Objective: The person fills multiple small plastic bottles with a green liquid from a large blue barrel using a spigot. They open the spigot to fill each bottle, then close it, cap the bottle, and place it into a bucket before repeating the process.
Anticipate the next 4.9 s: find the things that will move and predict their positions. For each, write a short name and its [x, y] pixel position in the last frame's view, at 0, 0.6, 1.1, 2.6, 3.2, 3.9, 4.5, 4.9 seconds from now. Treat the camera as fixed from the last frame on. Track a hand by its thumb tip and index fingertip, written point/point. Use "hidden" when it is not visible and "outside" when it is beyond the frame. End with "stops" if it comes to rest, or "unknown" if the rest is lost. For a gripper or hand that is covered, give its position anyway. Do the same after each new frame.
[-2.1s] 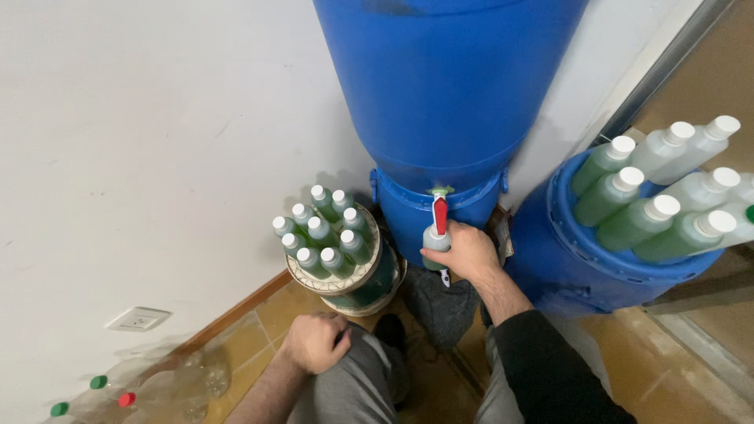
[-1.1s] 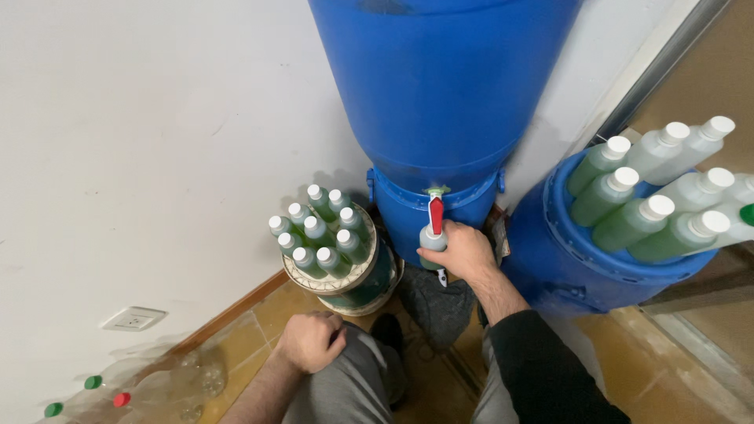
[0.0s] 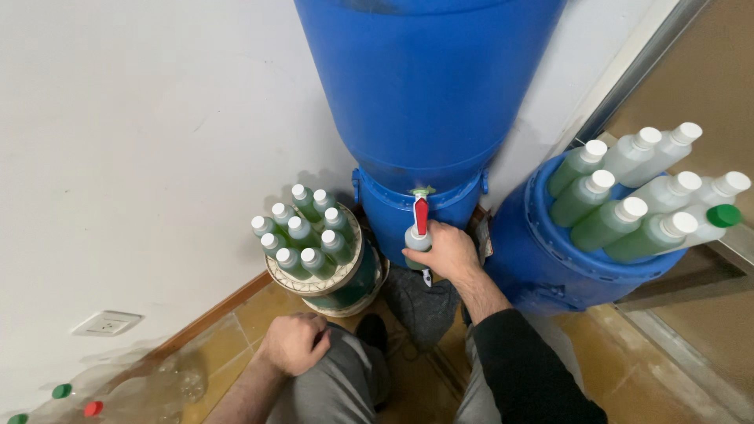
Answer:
translucent plastic bottle: [417, 246] [417, 245] [417, 246] [418, 245] [418, 258] [397, 283] [404, 284] [405, 288]
left hand: [329, 334]/[316, 339] [329, 333]/[316, 338] [330, 334]/[316, 338] [400, 203]/[403, 206] [386, 211]/[391, 212] [407, 298]/[393, 266] [420, 297]/[404, 267] [421, 298]/[408, 265]
right hand: [405, 253]/[425, 238] [405, 252]/[424, 237] [405, 252]/[426, 236] [406, 254]/[424, 232] [406, 273]/[416, 245] [390, 309]/[393, 261] [416, 273]/[409, 256] [417, 279]/[403, 280]

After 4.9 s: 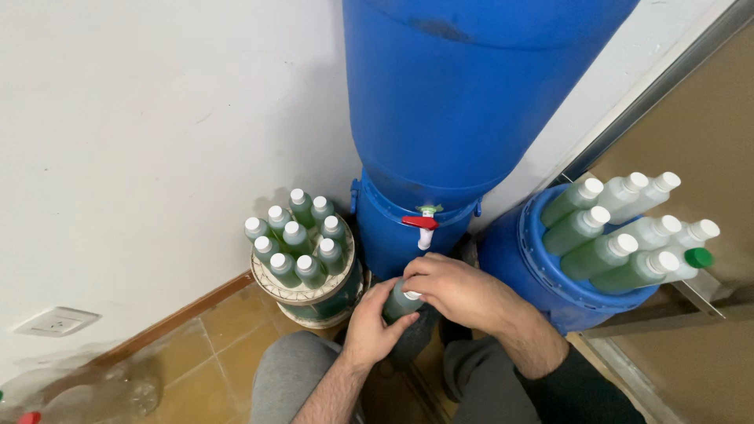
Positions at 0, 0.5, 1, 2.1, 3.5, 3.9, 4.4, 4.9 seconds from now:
translucent plastic bottle: [401, 304] [401, 298] [402, 298] [469, 292] [618, 223] stops
translucent plastic bottle: [644, 233] [644, 233] [644, 233] [644, 233] [644, 233] [644, 233] [694, 198] [433, 315]
white screw cap: [412, 291] [415, 288] [413, 284] [504, 274] [636, 210] stops
white screw cap: [669, 224] [669, 224] [669, 224] [669, 224] hidden hidden [744, 178] [446, 293]
left hand: [417, 315]/[406, 281] [413, 312]/[402, 281] [415, 312]/[403, 279] [433, 339]/[412, 288] [420, 320]/[414, 322] [419, 320]/[414, 323] [419, 320]/[413, 323] [443, 361]/[423, 290]
right hand: [420, 296]/[406, 296] [402, 314]/[442, 297] [431, 307]/[440, 286] [482, 288]/[485, 267] [607, 220]/[629, 203] [654, 215]/[676, 208] [724, 183]/[752, 180] [449, 306]/[443, 298]

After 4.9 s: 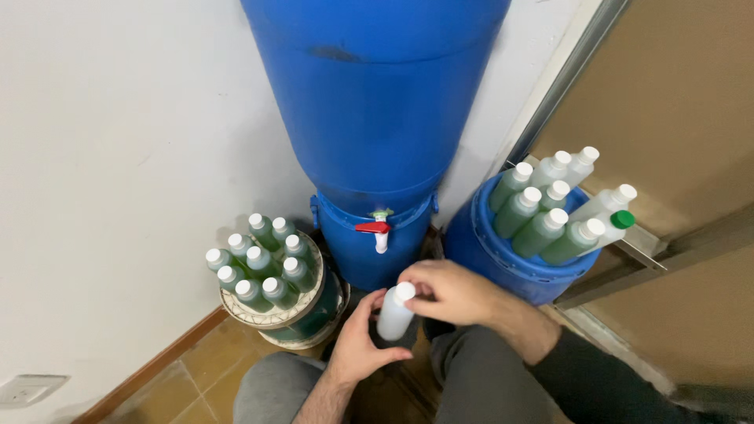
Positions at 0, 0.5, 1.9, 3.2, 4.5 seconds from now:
translucent plastic bottle: [395, 314] [374, 320] [371, 313] [380, 266] [375, 267]
left hand: [413, 357]/[387, 292] [392, 329]/[378, 298] [388, 326]/[375, 295] [371, 241]/[361, 229] [326, 419]/[317, 382]
right hand: [408, 303]/[401, 297] [371, 288]/[396, 295] [407, 285]/[394, 279] [367, 281]/[379, 251] [363, 279]/[379, 260]

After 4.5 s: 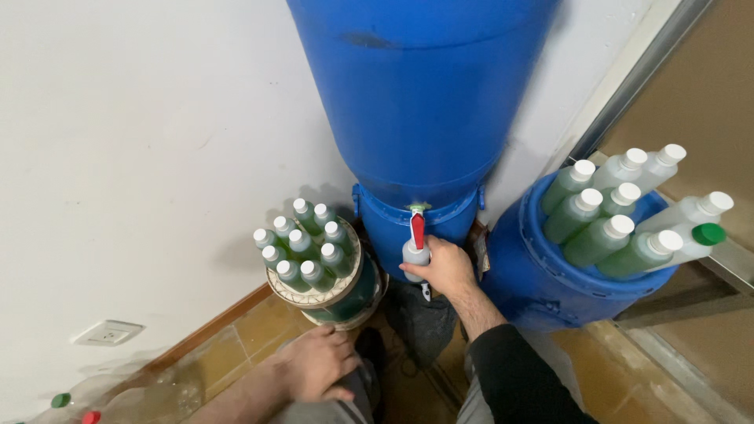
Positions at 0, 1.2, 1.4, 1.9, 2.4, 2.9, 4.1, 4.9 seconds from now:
left hand: [354, 399]/[349, 363] [305, 419]/[326, 376] stops

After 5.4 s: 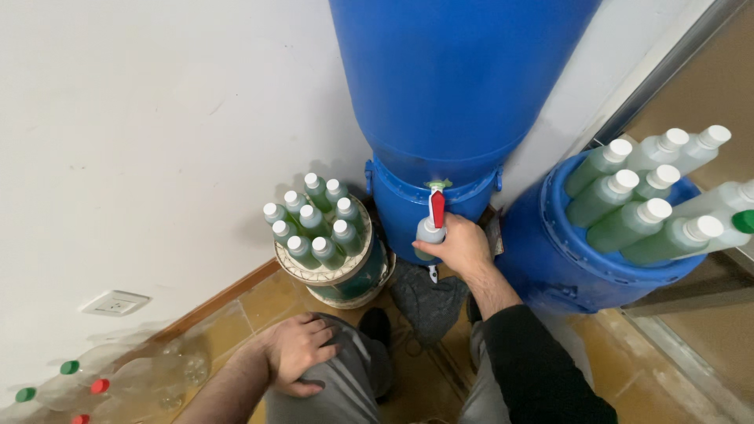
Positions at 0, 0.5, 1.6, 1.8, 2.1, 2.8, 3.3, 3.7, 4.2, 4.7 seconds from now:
left hand: [319, 389]/[339, 348] [424, 251]/[412, 229] [439, 220]/[428, 219] [436, 216]/[428, 219] [438, 216]/[429, 217] [435, 216]/[428, 215] [436, 229]/[426, 211] [434, 229]/[424, 209] [429, 204]/[426, 210] [423, 199]/[426, 201]

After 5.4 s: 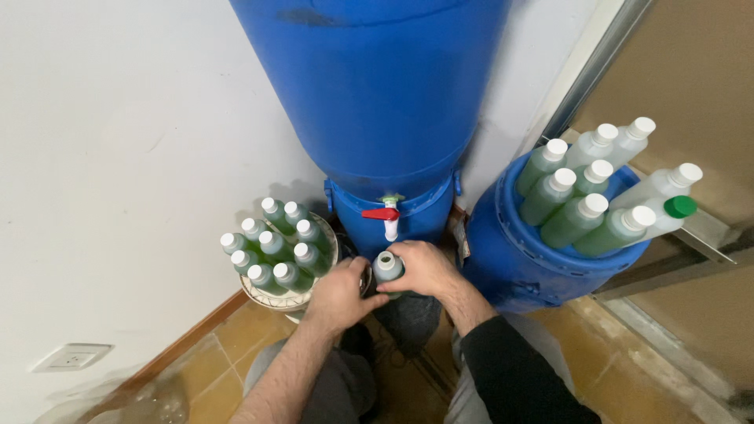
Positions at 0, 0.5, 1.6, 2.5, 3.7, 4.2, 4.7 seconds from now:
translucent plastic bottle: [388, 271] [385, 292] [392, 291] [388, 284] [388, 296] [499, 240] [659, 157]
white screw cap: hidden hidden [398, 280] [399, 269] [392, 283] [550, 220] [708, 128]
left hand: [386, 303]/[366, 269] [407, 306]/[389, 272] [410, 305]/[395, 267] [407, 301]/[387, 265] [410, 302]/[392, 285] [417, 306]/[400, 290] [419, 310]/[410, 299]
right hand: [380, 291]/[386, 260] [385, 285]/[381, 263] [398, 289]/[383, 274] [403, 285]/[400, 250] [372, 295]/[397, 279] [521, 223]/[529, 212] [669, 132]/[711, 143]

